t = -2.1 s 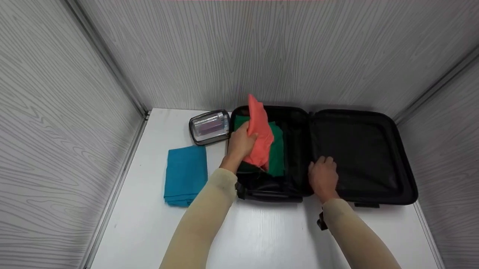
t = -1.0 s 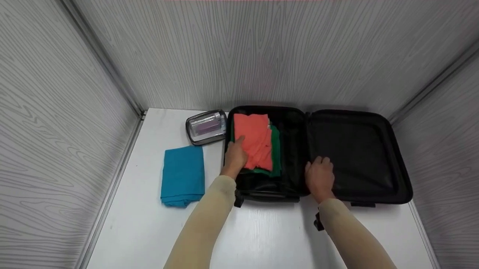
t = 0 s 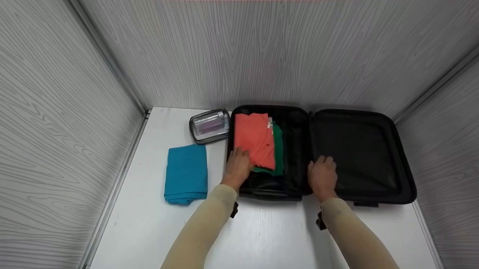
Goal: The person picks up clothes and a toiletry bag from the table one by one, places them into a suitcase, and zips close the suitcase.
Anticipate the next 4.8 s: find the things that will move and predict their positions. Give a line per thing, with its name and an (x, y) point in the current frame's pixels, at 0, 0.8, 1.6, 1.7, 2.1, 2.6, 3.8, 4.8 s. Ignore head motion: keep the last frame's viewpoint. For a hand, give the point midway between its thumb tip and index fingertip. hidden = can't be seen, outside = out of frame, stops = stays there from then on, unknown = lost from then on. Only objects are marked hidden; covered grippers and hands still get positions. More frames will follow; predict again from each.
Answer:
blue folded cloth: (186, 174) (186, 174) (186, 174) (186, 174) (186, 174) (189, 174) (195, 178) (203, 164)
left hand: (247, 155) (245, 154) (210, 148) (205, 149) (186, 157) (177, 165) (183, 175) (190, 150)

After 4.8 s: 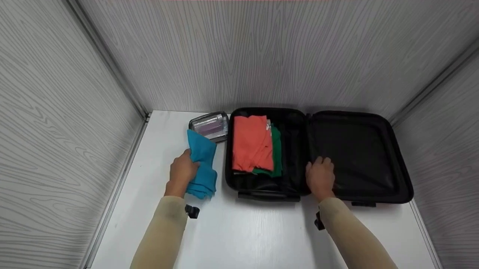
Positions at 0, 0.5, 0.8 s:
blue folded cloth: (202, 164) (204, 154) (209, 147)
left hand: (190, 152) (194, 141) (197, 135)

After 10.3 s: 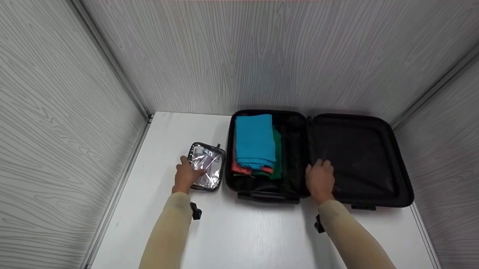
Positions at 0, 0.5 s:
clear toiletry bag: (205, 167) (200, 156)
left hand: (193, 161) (187, 150)

